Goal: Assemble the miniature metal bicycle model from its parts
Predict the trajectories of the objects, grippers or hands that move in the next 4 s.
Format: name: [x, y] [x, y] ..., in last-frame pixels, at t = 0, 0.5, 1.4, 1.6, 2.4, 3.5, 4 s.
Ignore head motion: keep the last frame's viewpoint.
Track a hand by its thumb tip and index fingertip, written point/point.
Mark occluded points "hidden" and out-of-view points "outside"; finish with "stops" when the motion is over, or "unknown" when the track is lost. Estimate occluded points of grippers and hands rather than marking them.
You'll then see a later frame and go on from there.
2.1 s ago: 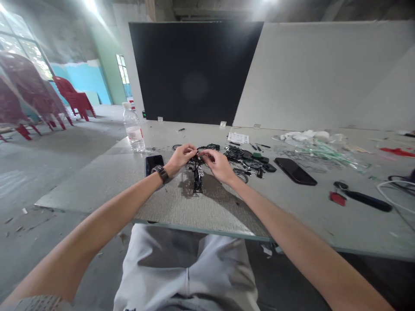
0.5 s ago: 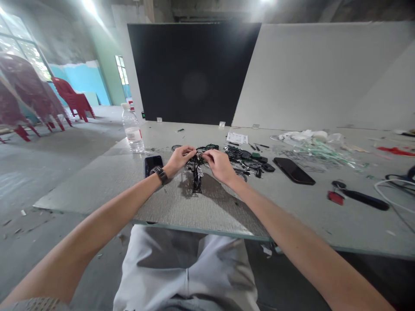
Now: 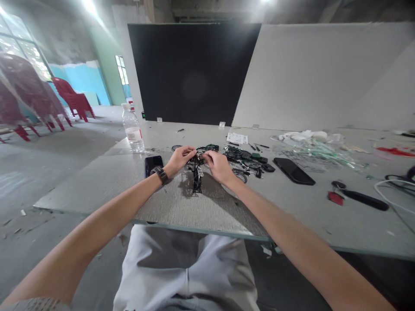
miniature black metal bicycle: [197, 173] [197, 173] [197, 173] [197, 173] [197, 172] [203, 170] [205, 167]

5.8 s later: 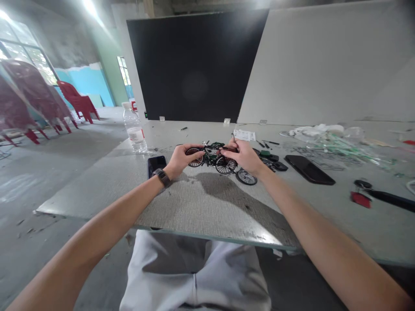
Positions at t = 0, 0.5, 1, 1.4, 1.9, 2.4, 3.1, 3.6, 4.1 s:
miniature black metal bicycle: [211, 159] [211, 164] [214, 171] [215, 170] [216, 171] [214, 167] [215, 175] [217, 179] [214, 176]
left hand: [205, 152]/[204, 147] [205, 153]/[204, 149] [209, 157]/[208, 153] [210, 157]/[208, 152] [212, 155]/[210, 151] [207, 154]/[207, 149] [208, 158]/[211, 154] [210, 162]/[212, 158] [208, 156]/[209, 155]

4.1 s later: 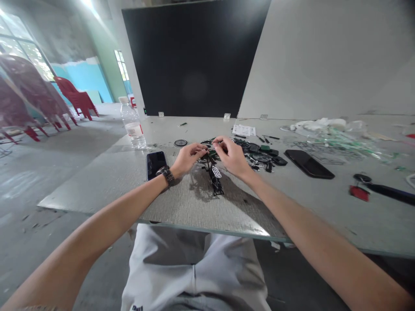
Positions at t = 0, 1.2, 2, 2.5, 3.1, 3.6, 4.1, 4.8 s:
miniature black metal bicycle: [213, 171] [212, 170] [214, 166] [212, 168] [213, 166] [213, 164] [206, 151] [209, 151]
small thin screwdriver: hidden hidden [210, 150] [210, 149] [210, 149] [212, 148] [233, 134] [240, 132]
left hand: [207, 151]/[208, 150] [204, 150]/[204, 151] [204, 147]/[204, 147] [204, 148]/[204, 147] [204, 149]/[206, 149] [204, 147]/[205, 147] [195, 140]/[196, 141] [203, 148]/[200, 143]
right hand: [214, 145]/[214, 146] [210, 152]/[213, 155] [210, 152]/[210, 153] [211, 151]/[213, 153] [208, 148]/[217, 154] [212, 145]/[222, 155] [217, 142]/[234, 145] [223, 136]/[240, 143]

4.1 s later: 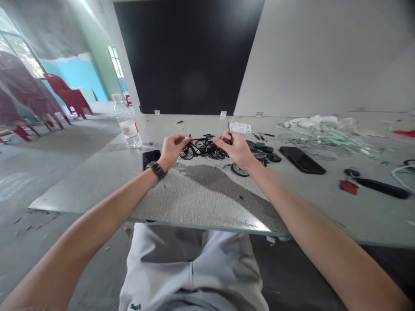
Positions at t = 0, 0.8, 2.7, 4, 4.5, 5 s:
miniature black metal bicycle: [202, 149] [205, 148] [200, 140] [204, 154] stops
left hand: [191, 137]/[191, 138] [199, 145]/[196, 141] [193, 138]/[192, 139] [202, 153]/[197, 153] [194, 138]/[197, 147] [195, 148]/[194, 148]
right hand: [212, 139]/[230, 142] [219, 133]/[235, 140] [218, 132]/[232, 139] [220, 149]/[236, 144] [222, 153]/[234, 148] unknown

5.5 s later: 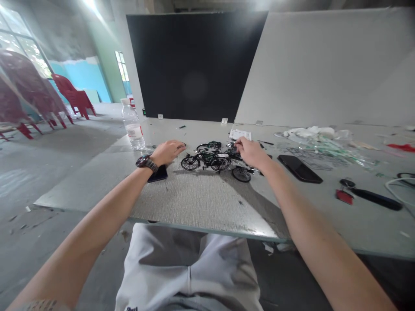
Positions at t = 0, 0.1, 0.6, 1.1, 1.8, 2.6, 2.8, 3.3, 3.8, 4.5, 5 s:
miniature black metal bicycle: [206, 161] [206, 161] [206, 161] [206, 161] [211, 133] [185, 134] [184, 133] [184, 134] [184, 132] [202, 153] [199, 159]
left hand: [185, 148]/[186, 149] [183, 149]/[184, 148] [184, 156]/[194, 155] [189, 154]/[191, 154] [191, 160]/[191, 160] [192, 161]/[193, 161] [192, 160]/[193, 160] [192, 159]/[191, 158] [193, 154]/[190, 155] [192, 149]/[189, 148] [188, 148]/[189, 147]
right hand: [237, 145]/[233, 147] [237, 146]/[233, 148] [231, 149]/[226, 150] [214, 158]/[213, 152] [223, 128]/[225, 127] [190, 129]/[192, 128] [189, 131]/[193, 127] [216, 144]/[216, 143] [191, 133]/[193, 130] [215, 157]/[213, 152] [200, 183]/[202, 165]

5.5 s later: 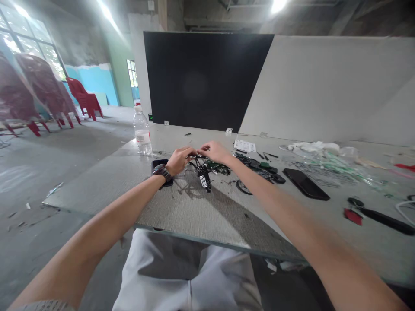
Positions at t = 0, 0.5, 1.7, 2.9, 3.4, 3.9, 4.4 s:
right hand: [196, 151]/[201, 156] [191, 156]/[200, 159] [199, 163]/[199, 161] [199, 162]/[201, 161] [200, 163]/[202, 161] [199, 159]/[203, 161] [213, 168]/[204, 165]

